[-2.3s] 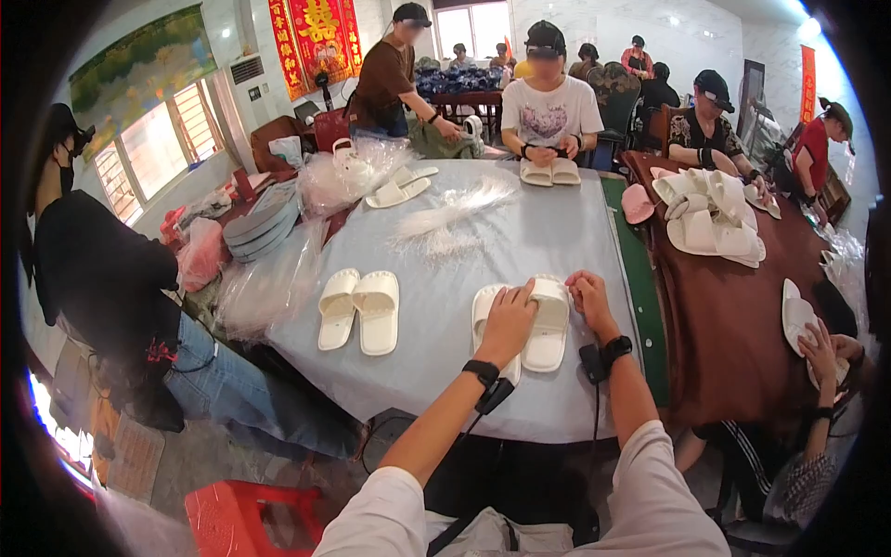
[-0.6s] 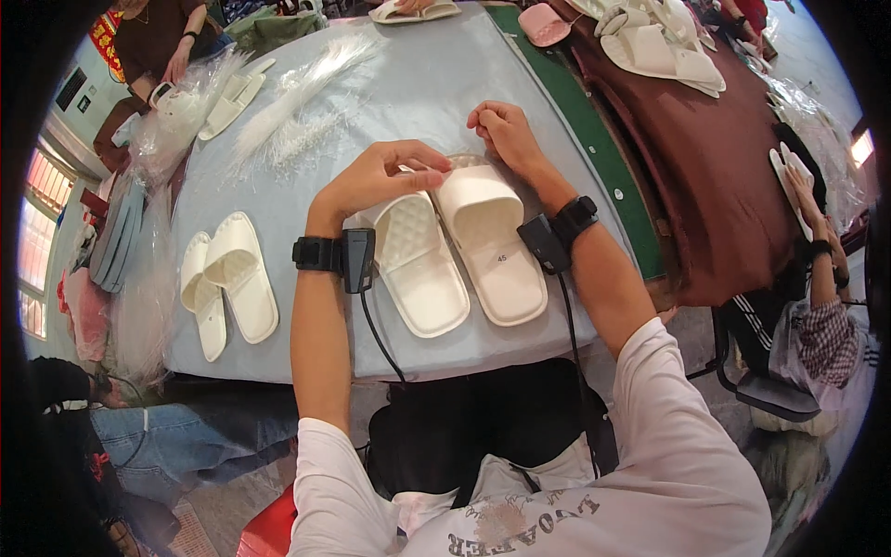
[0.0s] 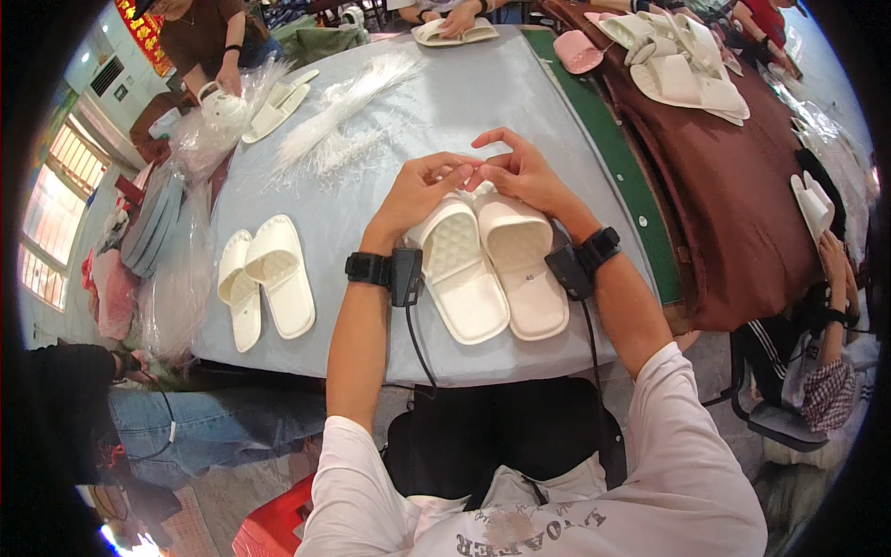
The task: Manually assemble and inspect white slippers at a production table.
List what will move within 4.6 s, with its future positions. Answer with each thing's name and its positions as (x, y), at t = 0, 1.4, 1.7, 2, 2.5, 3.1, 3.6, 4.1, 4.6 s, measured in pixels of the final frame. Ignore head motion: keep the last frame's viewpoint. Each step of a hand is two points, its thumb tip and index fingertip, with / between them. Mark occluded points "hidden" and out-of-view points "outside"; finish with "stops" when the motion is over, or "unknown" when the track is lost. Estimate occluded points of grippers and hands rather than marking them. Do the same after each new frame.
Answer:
left hand: (465, 167)/(475, 160) (375, 122)/(384, 112) (381, 127)/(347, 117) (389, 134)/(331, 126) (402, 137)/(345, 113) (369, 139)/(376, 102) (350, 141)/(353, 112) (339, 147)/(326, 127) (345, 142)/(327, 124)
right hand: (481, 168)/(475, 149) (584, 114)/(579, 106) (559, 125)/(553, 102) (553, 121)/(554, 90) (567, 119)/(565, 96) (526, 131)/(507, 112) (525, 131)/(535, 116) (544, 126)/(563, 123) (571, 115)/(556, 104)

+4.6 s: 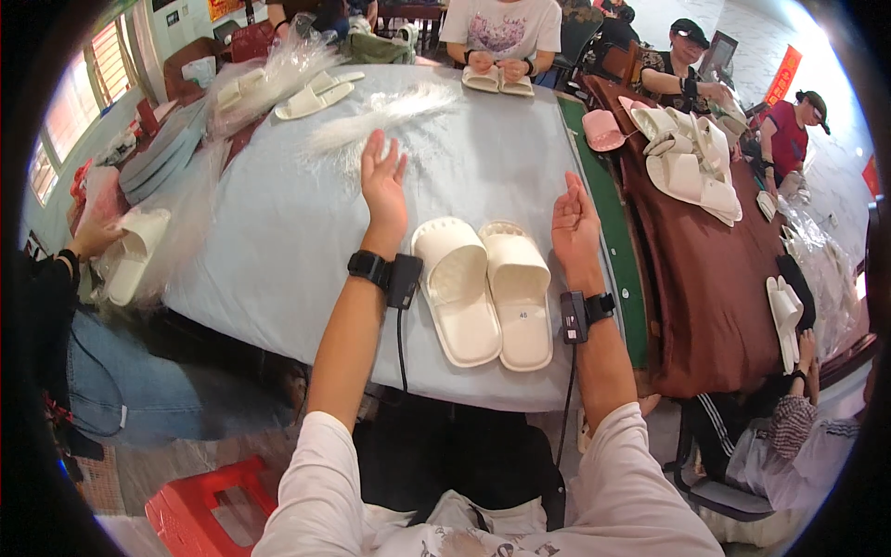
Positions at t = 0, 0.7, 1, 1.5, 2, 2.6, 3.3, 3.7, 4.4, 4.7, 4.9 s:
white slipper: (455, 290) (455, 290) (455, 290) (455, 290) (455, 290) (455, 290) (455, 299) (465, 284) (475, 274) stops
white slipper: (518, 294) (518, 294) (518, 294) (518, 294) (518, 294) (518, 294) (518, 294) (522, 244) (511, 225) stops
thin white plastic tie: hidden (538, 188) (499, 185) (527, 195) (518, 200) (513, 196) (509, 276) (510, 219) (478, 253) stops
left hand: (384, 152)/(370, 130) (470, 195)/(476, 186) (491, 207)/(494, 203) (512, 150)/(513, 122) (528, 180)/(537, 137) (546, 211)/(563, 142) (473, 262)/(462, 222) (478, 214)/(473, 212) (463, 221)/(453, 234) (460, 236)/(468, 235) (455, 240)/(466, 234)
right hand: (584, 187)/(573, 175) (549, 185)/(540, 174) (505, 204)/(509, 174) (529, 207)/(531, 201) (519, 206)/(521, 203) (516, 199)/(518, 195) (518, 280)/(513, 274) (513, 223)/(513, 217) (481, 265)/(478, 258) (489, 254)/(486, 245) (487, 253)/(487, 243)

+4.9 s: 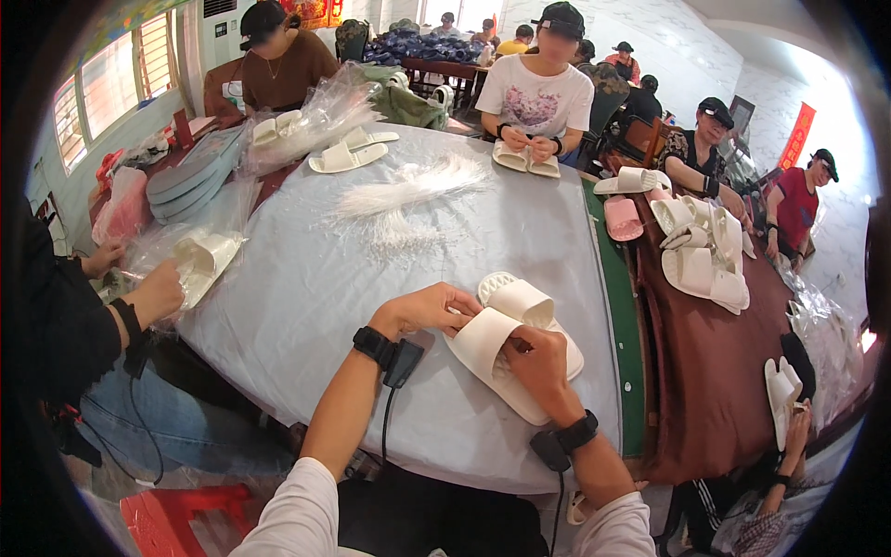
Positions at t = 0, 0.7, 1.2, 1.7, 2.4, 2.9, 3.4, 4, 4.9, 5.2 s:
white slipper: (497, 359) (483, 407) stops
white slipper: (530, 317) (530, 317) (530, 317) (532, 317) (525, 325) (531, 327) (533, 384) stops
thin white plastic tie: (501, 338) (460, 271) (435, 251) (495, 287) (494, 305) (499, 303) (480, 281) (515, 310) (534, 316) (538, 315)
left hand: (476, 326)/(487, 319) (445, 251)/(448, 255) (414, 230)/(418, 235) (490, 294)/(491, 287) (488, 308)/(496, 300) (502, 314)/(507, 307) (481, 272)/(479, 274) (512, 303)/(513, 303) (538, 327)/(537, 325) (544, 335)/(542, 335)
right hand: (505, 341)/(506, 331) (530, 333)/(523, 327) (596, 291)/(572, 294) (552, 326)/(548, 330) (538, 326)/(537, 323) (534, 331)/(530, 321) (548, 309)/(551, 295) (513, 322)/(515, 303) (520, 323)/(509, 316) (521, 320)/(514, 314)

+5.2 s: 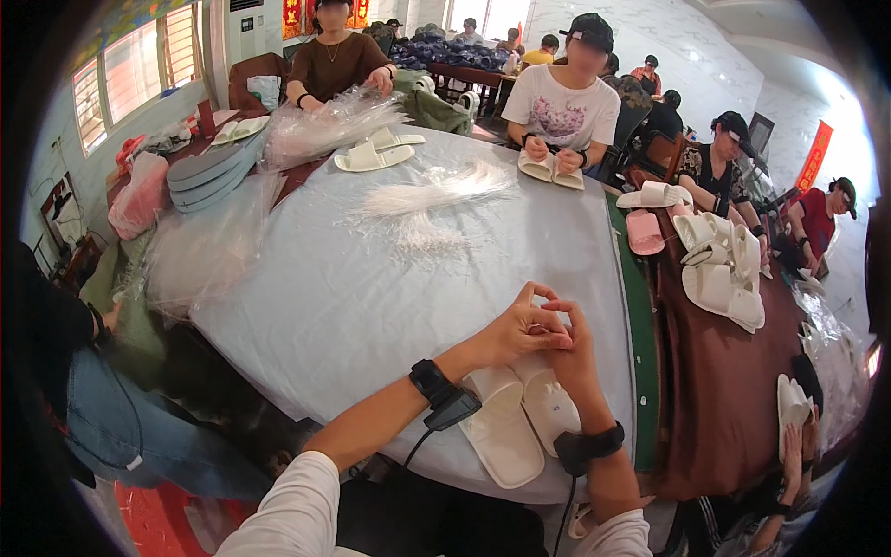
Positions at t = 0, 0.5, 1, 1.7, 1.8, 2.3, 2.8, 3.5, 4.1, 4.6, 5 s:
thin white plastic tie: (560, 324) (535, 328) (525, 326) (522, 332) (526, 336) (527, 328) (554, 316) (556, 322) (544, 310) (558, 307) (565, 314)
left hand: (565, 344)/(562, 344) (538, 319)/(548, 291) (256, 383)/(280, 362) (185, 328)/(187, 331) (203, 325)/(205, 327) (258, 343)/(273, 336) (272, 384)/(337, 339) (557, 327)/(558, 317) (536, 305)/(542, 301) (544, 311)/(548, 301) (530, 352)/(566, 332)
right hand: (542, 329)/(535, 323) (542, 327)/(532, 325) (535, 323)/(528, 320) (533, 333)/(523, 328) (539, 337)/(529, 331) (540, 327)/(531, 326) (558, 315)/(552, 312) (555, 325)/(552, 317) (561, 313)/(558, 311) (562, 316)/(558, 312) (574, 318)/(569, 315)

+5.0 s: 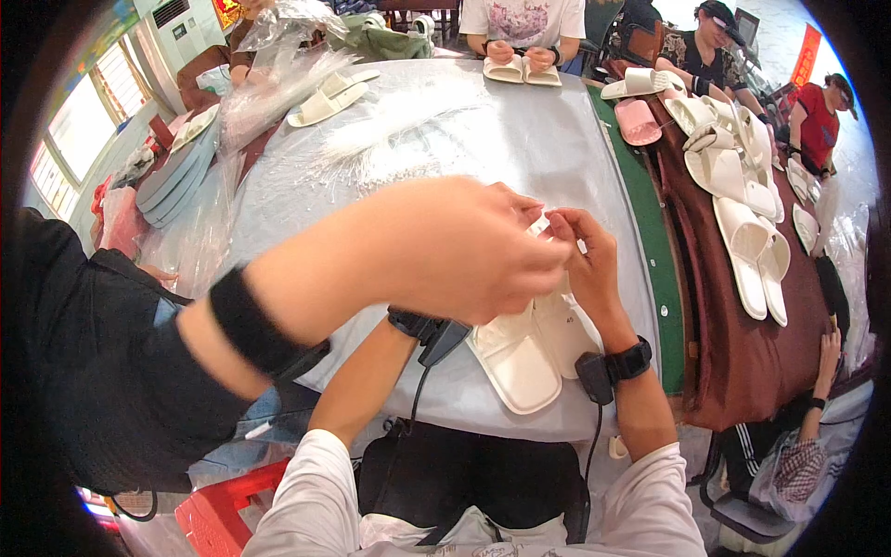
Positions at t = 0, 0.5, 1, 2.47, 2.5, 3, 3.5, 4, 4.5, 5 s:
white slipper: (511, 352) (511, 352) (511, 352) (511, 352) (511, 352) (511, 352) (511, 352) (507, 349) (361, 309) (284, 274)
white slipper: (567, 326) (567, 326) (567, 326) (567, 326) (567, 326) (567, 326) (567, 326) (559, 308) (392, 257) (359, 265)
thin white plastic tie: (544, 217) (534, 212) (529, 216) (526, 230) (527, 230) (516, 238) hidden hidden hidden hidden
white slipper: (742, 255) (742, 255) (742, 255) (742, 255) (742, 255) (742, 255) (742, 255) (623, 287) (587, 282) (568, 278)
white slipper: (773, 267) (773, 267) (773, 267) (773, 267) (773, 267) (773, 267) (773, 267) (691, 284) (649, 290) (634, 297)
left hand: (513, 269)/(551, 238) (528, 220)/(530, 210) (519, 222)/(527, 212) (516, 238)/(523, 229) (516, 239)/(522, 230) (510, 250)/(513, 237) (550, 350)/(544, 259) (532, 293)/(522, 240) (362, 257)/(352, 213) (347, 228)/(353, 199)
right hand: (555, 220)/(549, 217) (538, 220)/(532, 218) (538, 220)/(536, 211) (532, 237)/(527, 235) (531, 238)/(527, 236) (525, 244)/(525, 244) (619, 276)/(619, 274) (641, 283)/(646, 266) (629, 294)/(634, 261) (604, 303)/(624, 255)

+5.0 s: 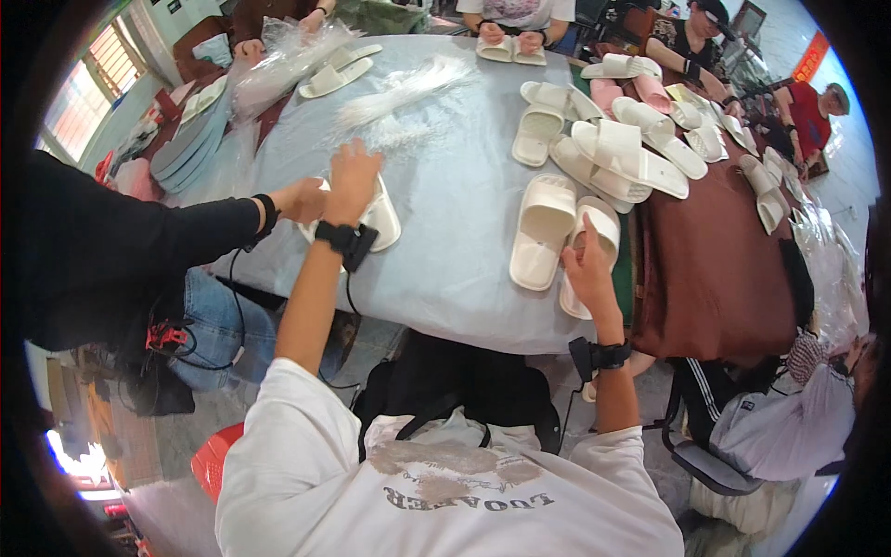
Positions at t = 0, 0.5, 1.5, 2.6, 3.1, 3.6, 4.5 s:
white slipper: (542, 230) (529, 224) (305, 224) (282, 237) stops
white slipper: (592, 248) (578, 252) (355, 217) (324, 229) stops
white slipper: (626, 156) (621, 157) (623, 159) (523, 230) (516, 237) (499, 240) (434, 254)
white slipper: (659, 134) (659, 134) (659, 134) (659, 134) (534, 155) (518, 180) (515, 248)
left hand: (371, 184)/(377, 162) (573, 252)/(579, 218) (343, 217)/(334, 202) (520, 224)/(498, 188) (518, 241)/(489, 192) (495, 228)/(478, 190) (500, 267)/(495, 238)
right hand: (568, 251)/(587, 216) (631, 192)/(633, 184) (626, 206)/(632, 180) (512, 252)/(514, 248) (532, 167)/(549, 149) (511, 181)/(528, 187) (566, 196)/(563, 195)

